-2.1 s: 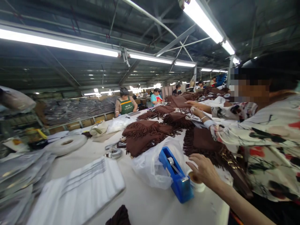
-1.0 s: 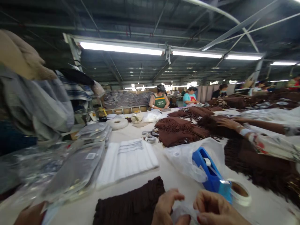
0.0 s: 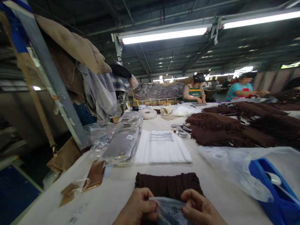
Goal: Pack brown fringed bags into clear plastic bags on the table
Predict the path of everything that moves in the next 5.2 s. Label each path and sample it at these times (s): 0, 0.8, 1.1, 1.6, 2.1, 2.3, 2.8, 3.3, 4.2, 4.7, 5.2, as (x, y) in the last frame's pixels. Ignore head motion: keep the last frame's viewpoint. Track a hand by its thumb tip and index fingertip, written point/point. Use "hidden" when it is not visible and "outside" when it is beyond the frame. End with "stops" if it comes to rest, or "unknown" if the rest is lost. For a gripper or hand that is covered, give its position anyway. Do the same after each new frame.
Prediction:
small flat plastic packet: (170, 211) (168, 194) (170, 192) (164, 192) stops
small translucent plastic sleeve: hidden hidden hidden outside outside outside outside outside (130, 187) (173, 188) (174, 191)
left hand: (161, 204)/(154, 204) (150, 189)/(153, 185) (170, 203)/(171, 186) (127, 198)/(129, 194) outside/(131, 207) (126, 216)/(131, 209) (124, 212)/(123, 219) (143, 187)/(136, 206) (130, 211)/(134, 207) (145, 212)/(158, 193) (166, 208)/(173, 198)
right hand: (184, 209)/(185, 206) (179, 183)/(181, 180) (183, 180)/(183, 177) (168, 207)/(169, 185) (169, 209)/(169, 188) (168, 208)/(169, 187) (169, 209)/(169, 187) (174, 211)/(166, 200) (167, 208)/(169, 187) (176, 202)/(172, 190) (180, 188)/(176, 172)

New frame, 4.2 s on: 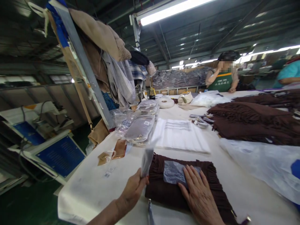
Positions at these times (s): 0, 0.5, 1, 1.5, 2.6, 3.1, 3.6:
small translucent plastic sleeve: (147, 162) (187, 171) (188, 173) (190, 167) stops
large clear plastic bag with printed warning: (179, 134) (179, 134) (179, 134) (179, 134) (179, 135) (179, 135) (180, 142)
left hand: (147, 179)/(151, 178) (159, 184)/(171, 172) (179, 186)/(185, 179) (168, 150)/(171, 143) (151, 141)/(156, 143) (155, 142)/(151, 143) (153, 151)/(154, 152)
right hand: (180, 185)/(183, 170) (188, 182)/(186, 171) (194, 172)/(192, 157) (186, 146)/(185, 142) (215, 149)/(208, 148) (213, 150)/(213, 148) (214, 161)/(214, 165)

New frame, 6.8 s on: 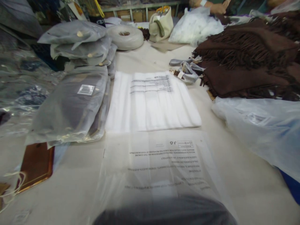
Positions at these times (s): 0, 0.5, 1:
small flat plastic packet: hidden (155, 195) (153, 209)
large clear plastic bag with printed warning: hidden (155, 183) (153, 200)

